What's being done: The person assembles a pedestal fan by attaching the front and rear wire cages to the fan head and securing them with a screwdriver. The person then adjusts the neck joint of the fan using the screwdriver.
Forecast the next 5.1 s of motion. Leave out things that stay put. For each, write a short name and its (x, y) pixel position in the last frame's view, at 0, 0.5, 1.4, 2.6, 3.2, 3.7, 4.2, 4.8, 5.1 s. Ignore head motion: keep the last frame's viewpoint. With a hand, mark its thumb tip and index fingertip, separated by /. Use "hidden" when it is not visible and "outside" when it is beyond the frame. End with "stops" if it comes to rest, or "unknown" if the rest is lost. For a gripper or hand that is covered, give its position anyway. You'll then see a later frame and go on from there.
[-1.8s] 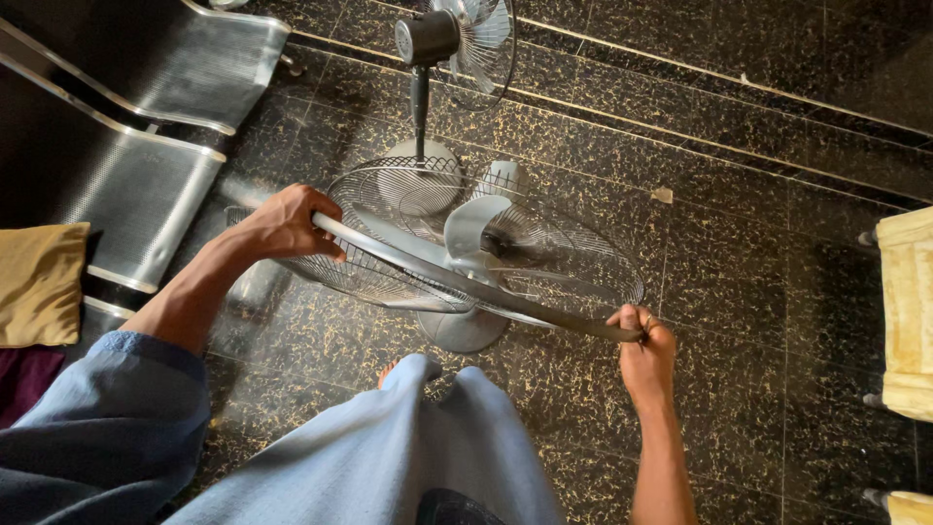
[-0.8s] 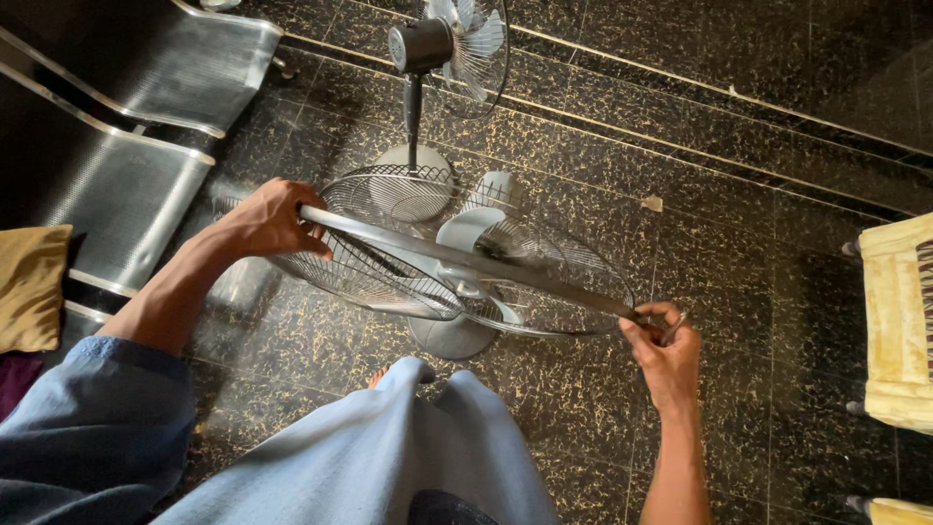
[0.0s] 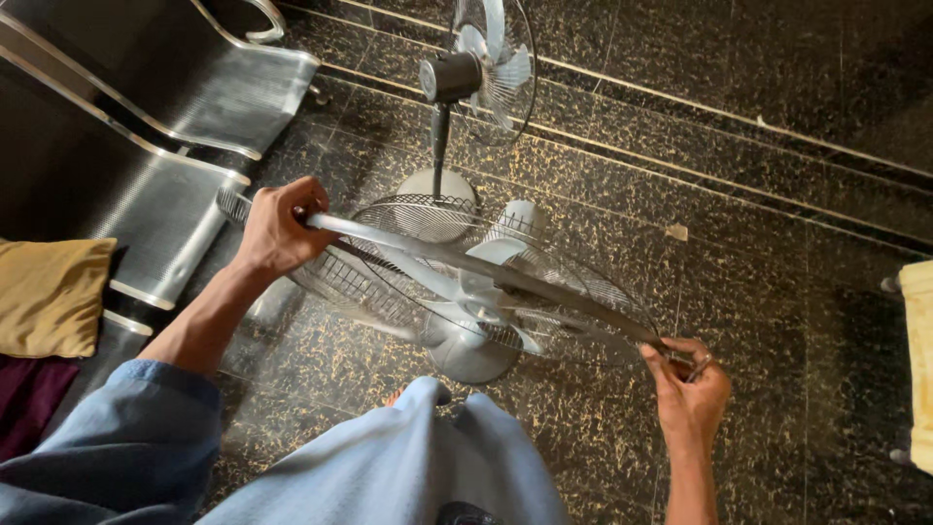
grey fan guard rim ring: (490, 290) (493, 289) (500, 306) (417, 326) (428, 315) (438, 300) (464, 301) (475, 296) (482, 294)
front wire fan cage: (350, 286) (337, 277) (334, 290) (341, 344) (319, 336) (318, 329) (327, 301) (342, 298) (341, 298)
black-handled screwdriver: (694, 372) (696, 376) (685, 395) hidden hidden hidden (625, 363) (648, 376) (658, 380)
left hand: (332, 226)/(322, 213) (325, 220)/(330, 201) (352, 240)/(347, 232) (379, 316)/(375, 303) (352, 271)/(360, 266) (316, 242)/(319, 225) (341, 240)/(341, 224) (348, 240)/(350, 217) (351, 235)/(351, 213)
right hand: (646, 349)/(658, 346) (650, 355)/(658, 352) (642, 362)/(657, 365) (459, 318)/(477, 314) (497, 351)/(509, 315) (556, 352)/(562, 336) (581, 345)/(587, 330) (599, 350)/(605, 331) (610, 350)/(617, 330)

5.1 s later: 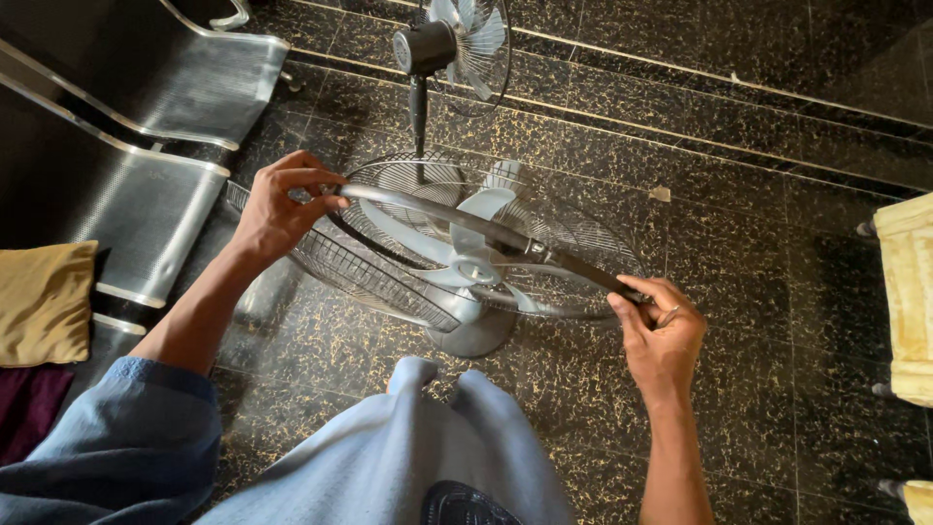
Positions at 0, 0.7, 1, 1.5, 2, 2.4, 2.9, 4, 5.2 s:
black-handled screwdriver: (662, 321) (670, 318) (672, 319) (678, 315) (677, 310) (680, 313) (668, 322) (692, 314) (685, 309)
right hand: (614, 297)/(619, 277) (617, 296)/(623, 279) (619, 295)/(626, 278) (624, 291)/(630, 275) (623, 288)/(629, 271) (624, 287)/(632, 272) (617, 297)/(623, 279) (636, 280)/(652, 268) (636, 289)/(648, 275)

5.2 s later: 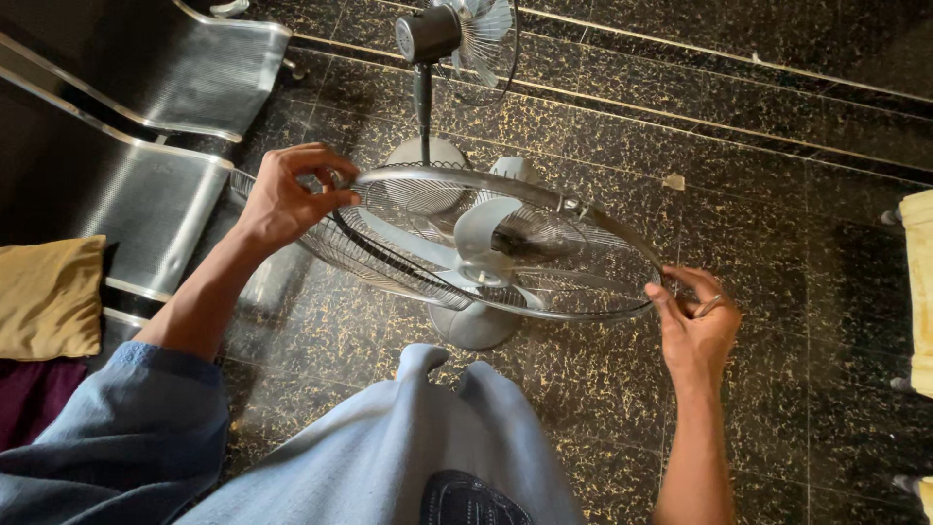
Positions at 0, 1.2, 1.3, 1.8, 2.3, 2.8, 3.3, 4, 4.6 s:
front wire fan cage: (356, 257) (349, 264) (343, 269) (315, 298) (317, 328) (322, 350) (492, 403) (533, 312) (486, 277)
black-handled screwdriver: (700, 308) (676, 325) (675, 326) (633, 380) hidden hidden hidden hidden hidden
left hand: (357, 199)/(359, 177) (337, 224)/(339, 181) (330, 230)/(331, 186) (314, 277)/(321, 246) (285, 318)/(313, 311) (293, 306)/(302, 297) (373, 330)/(385, 302) (433, 299)/(436, 298) (441, 304)/(443, 297)
right hand: (648, 286)/(661, 272) (630, 312)/(645, 304) (629, 312)/(644, 305) (638, 325)/(651, 320) (430, 353)/(425, 339) (397, 358)/(406, 365) (621, 406)/(619, 398) (599, 281)/(613, 305) (530, 239)/(538, 250)

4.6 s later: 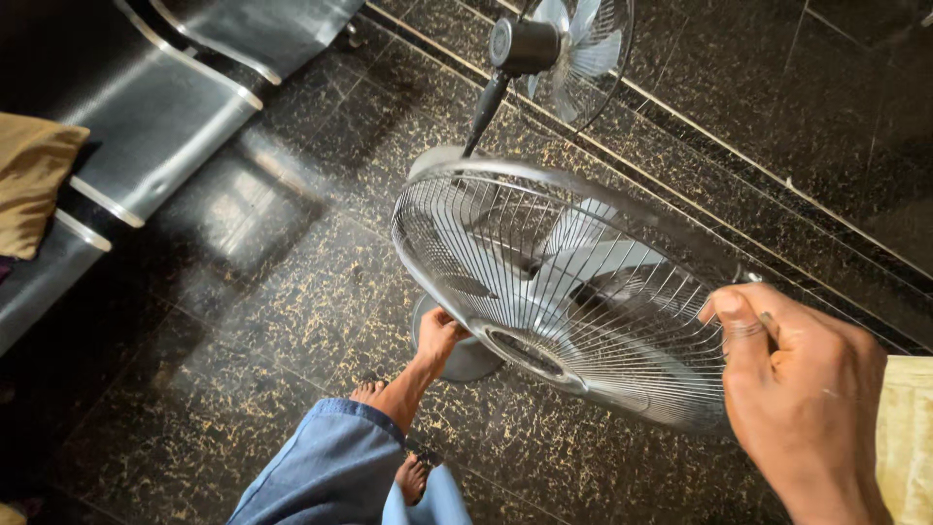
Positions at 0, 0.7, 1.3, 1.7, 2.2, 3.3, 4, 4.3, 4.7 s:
grey fan guard rim ring: (580, 265) (580, 265) (580, 265) (580, 265) (588, 275) (584, 277) (601, 277) stops
front wire fan cage: (561, 309) (566, 300) (569, 302) (566, 296) (572, 295) (598, 304) (618, 314) (621, 319) (631, 323)
black-handled screwdriver: hidden hidden (756, 361) (754, 361) (795, 357) (801, 358) (810, 364) stops
left hand: (467, 317)/(472, 310) (477, 326)/(470, 310) (476, 318)/(474, 309) (474, 318)/(475, 307) (476, 311)/(477, 303) (387, 189)/(423, 189) (487, 183)/(500, 160) (511, 190)/(526, 169) (518, 210)/(524, 167)
right hand: (724, 295)/(714, 309) (741, 280)/(740, 279) (684, 335)/(744, 291) (675, 324)/(750, 302) (694, 324)/(770, 271) (700, 322)/(777, 275) (709, 324)/(787, 277) (709, 326)/(781, 281) (708, 321)/(786, 274)

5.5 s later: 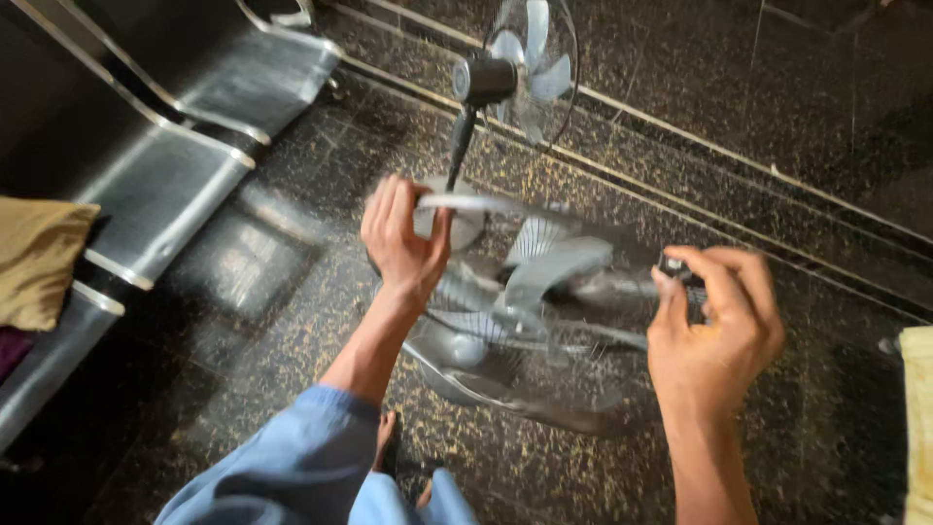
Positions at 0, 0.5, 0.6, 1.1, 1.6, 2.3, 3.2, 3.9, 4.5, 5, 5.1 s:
grey fan guard rim ring: (548, 274) (566, 278) (567, 284) (582, 322) (587, 358) (578, 382) (559, 311) (546, 296) (556, 298) (581, 296) (581, 296)
black-handled screwdriver: hidden hidden hidden hidden hidden hidden hidden hidden (532, 439) (553, 488) (556, 496)
left hand: (447, 195)/(424, 201) (455, 184)/(443, 181) (445, 190)/(442, 178) (416, 213)/(425, 192) (409, 222)/(418, 203) (362, 252)/(367, 229) (398, 301)/(399, 290) (431, 319)/(434, 313) (453, 334)/(449, 326) (502, 454)/(518, 437) (534, 493)/(533, 472)
right hand: (660, 277)/(675, 254) (670, 280)/(678, 253) (670, 280)/(681, 250) (674, 308)/(690, 285) (688, 353)/(713, 347) (685, 398)/(694, 398) (616, 385)/(617, 421) (547, 379)/(539, 380) (535, 384)/(538, 374) (568, 465)/(557, 456) (575, 475)/(565, 467)

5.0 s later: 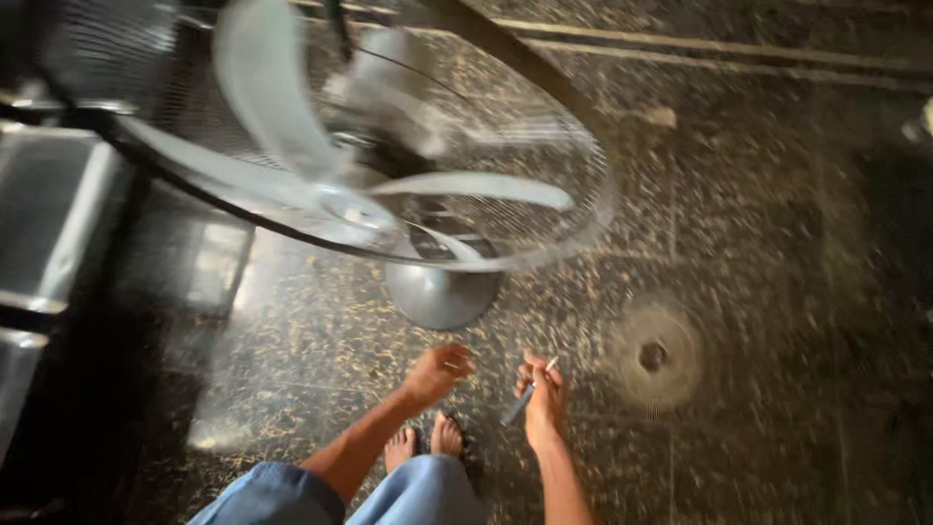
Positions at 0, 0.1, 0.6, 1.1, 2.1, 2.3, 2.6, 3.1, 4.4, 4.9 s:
front wire fan cage: (653, 356) (653, 356) (653, 356) (653, 356) (545, 437) (494, 454) (415, 465) (348, 327) (380, 209) (378, 208)
black-handled screwdriver: (528, 391) (533, 399) (540, 378) (509, 362) (553, 341) (503, 398) (311, 425) outside outside outside
left hand: (460, 373)/(475, 348) (508, 402)/(506, 380) (534, 390)/(533, 391) (503, 373)/(499, 372) (560, 366)/(556, 332) (506, 438)/(480, 420) (359, 474)/(343, 461) outside (71, 123)/(75, 104) (53, 121)/(56, 128)
right hand: (538, 361)/(526, 355) (549, 369)/(537, 365) (573, 377)/(559, 375) (559, 409)/(566, 400) (605, 422)/(596, 416) (571, 468)/(554, 454) (581, 518)/(577, 464) (618, 394)/(603, 338) (580, 268)/(632, 249) (572, 276)/(633, 257)

